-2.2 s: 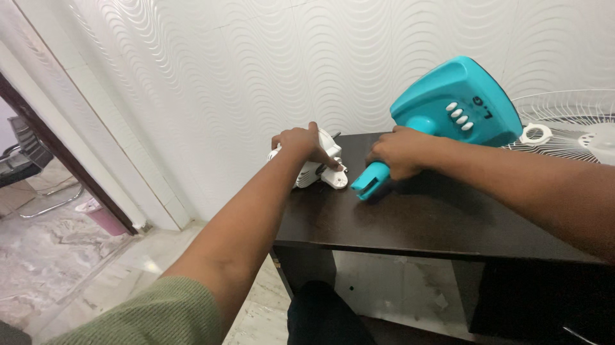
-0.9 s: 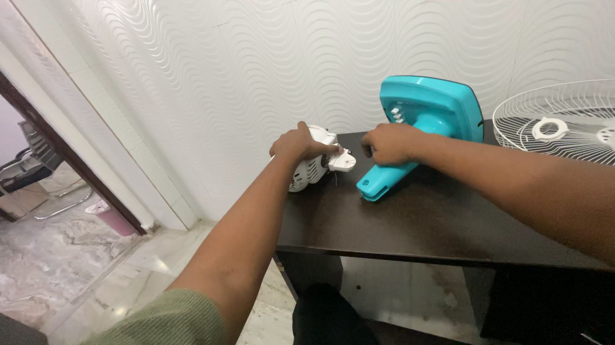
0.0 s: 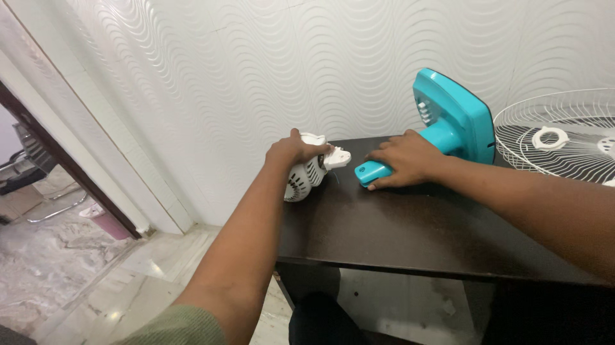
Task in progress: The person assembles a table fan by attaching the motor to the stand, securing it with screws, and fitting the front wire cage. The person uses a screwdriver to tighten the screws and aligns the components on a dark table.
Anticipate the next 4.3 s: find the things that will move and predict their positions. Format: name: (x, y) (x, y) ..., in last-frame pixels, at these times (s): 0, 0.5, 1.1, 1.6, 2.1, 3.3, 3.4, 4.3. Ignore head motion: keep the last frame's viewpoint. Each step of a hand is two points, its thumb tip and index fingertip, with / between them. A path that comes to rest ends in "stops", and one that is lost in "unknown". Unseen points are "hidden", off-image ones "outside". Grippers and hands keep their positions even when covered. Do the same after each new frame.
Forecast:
teal fan stand: (438, 136) (438, 129) (440, 124) (443, 120) (442, 124) (438, 134) (436, 135) (428, 121)
white fan motor: (306, 170) (306, 169) (309, 168) (309, 172) (318, 172) (314, 176) stops
left hand: (332, 152)/(294, 138) (329, 150)/(292, 138) (330, 144)/(292, 139) (329, 149)/(291, 138) (343, 151)/(302, 138) (342, 179)/(346, 148) stops
right hand: (373, 192)/(370, 162) (365, 173)/(369, 145) (359, 165)/(365, 139) (367, 167)/(365, 137) (370, 178)/(367, 149) (366, 182)/(360, 152) (369, 181)/(359, 153) (386, 173)/(372, 135)

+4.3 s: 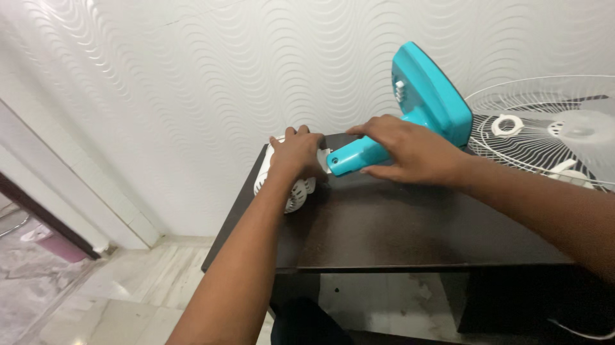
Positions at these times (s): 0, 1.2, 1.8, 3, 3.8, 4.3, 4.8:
teal fan stand: (413, 119) (406, 127) (406, 127) (398, 119) (410, 120) stops
white fan motor: (290, 179) (294, 175) (293, 177) (292, 176) (294, 174) (296, 167) (296, 167)
left hand: (324, 184)/(322, 147) (327, 179)/(325, 148) (330, 180)/(325, 146) (330, 180)/(323, 148) (356, 167)/(342, 123) (541, 213)/(527, 181) (533, 215)/(526, 194)
right hand: (371, 173)/(355, 135) (548, 167)/(547, 163) (387, 109)/(385, 97) (382, 155)/(378, 141) (572, 196)/(576, 162) outside (609, 208)/outside

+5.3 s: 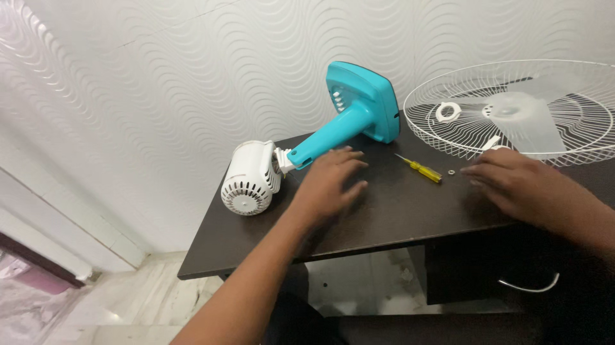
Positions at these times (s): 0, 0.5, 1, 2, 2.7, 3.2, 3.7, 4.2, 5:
teal fan stand: (352, 121) (352, 121) (352, 121) (342, 115) (320, 100) stops
white fan motor: (253, 177) (251, 180) (261, 186) (257, 196) stops
small metal nut: (451, 172) hidden hidden (320, 173) (310, 162) (283, 155) (280, 146) stops
left hand: (362, 186)/(362, 167) (271, 181)/(256, 152) (300, 170)/(278, 136) (299, 167)/(286, 144) (276, 146)/(268, 138) (271, 139)/(266, 134) stops
right hand: (483, 191)/(470, 172) (472, 197)/(467, 189) (386, 163)/(386, 159) (325, 171)/(323, 161) (312, 160)/(313, 153) (285, 156)/(284, 150) (284, 148)/(285, 145) stops

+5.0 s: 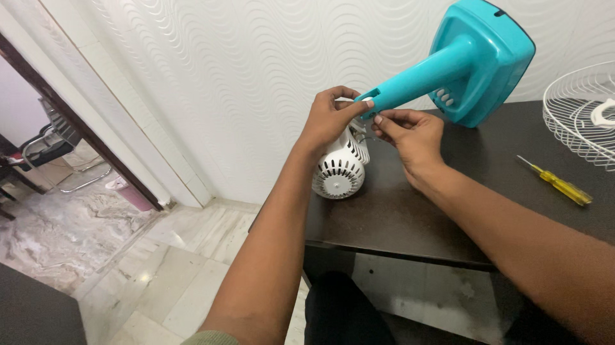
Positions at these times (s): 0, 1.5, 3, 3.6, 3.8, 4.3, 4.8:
right hand: (378, 119)/(378, 117) (390, 118)/(391, 118) (375, 117)/(375, 117) (373, 121)/(375, 119) (372, 121)/(374, 121) (372, 116)/(362, 128) (376, 115)/(362, 125)

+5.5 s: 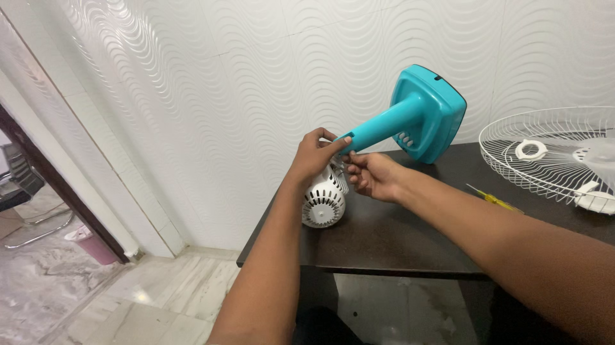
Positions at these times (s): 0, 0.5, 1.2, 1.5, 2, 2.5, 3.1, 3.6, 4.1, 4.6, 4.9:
right hand: (352, 153)/(343, 160) (358, 155)/(352, 157) (355, 163)/(349, 165) (353, 166)/(349, 164) (353, 169)/(347, 168) (361, 170)/(353, 160) (364, 172)/(353, 156) (362, 172)/(351, 155) (355, 175)/(345, 164) (374, 161)/(361, 153) (364, 168)/(352, 157)

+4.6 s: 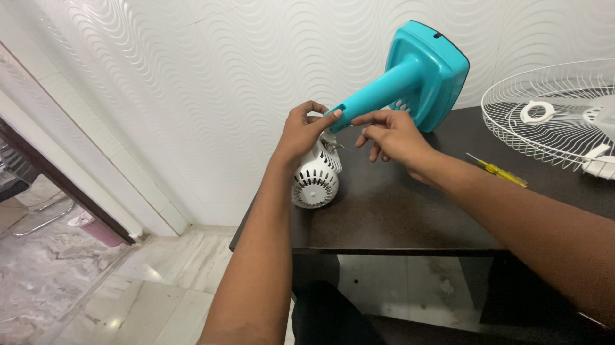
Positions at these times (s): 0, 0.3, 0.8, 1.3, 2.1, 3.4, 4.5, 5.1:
teal fan stand: (401, 80) (401, 79) (401, 78) (400, 77) (403, 77) (423, 102) (426, 98) (425, 97)
yellow screwdriver: (501, 172) (501, 172) (501, 172) (501, 172) (501, 172) (408, 126) (367, 107) (354, 105)
left hand: (339, 113)/(329, 114) (340, 113)/(330, 114) (338, 114)/(329, 113) (338, 113)/(329, 113) (341, 113)/(331, 114) (364, 165)/(352, 136) (361, 163)/(350, 124) (361, 163)/(350, 123)
right hand: (367, 132)/(353, 124) (357, 140)/(344, 129) (362, 148)/(343, 128) (357, 149)/(343, 127) (347, 146)/(336, 134) (412, 137)/(410, 124) (359, 116)/(360, 111) (351, 117)/(351, 85)

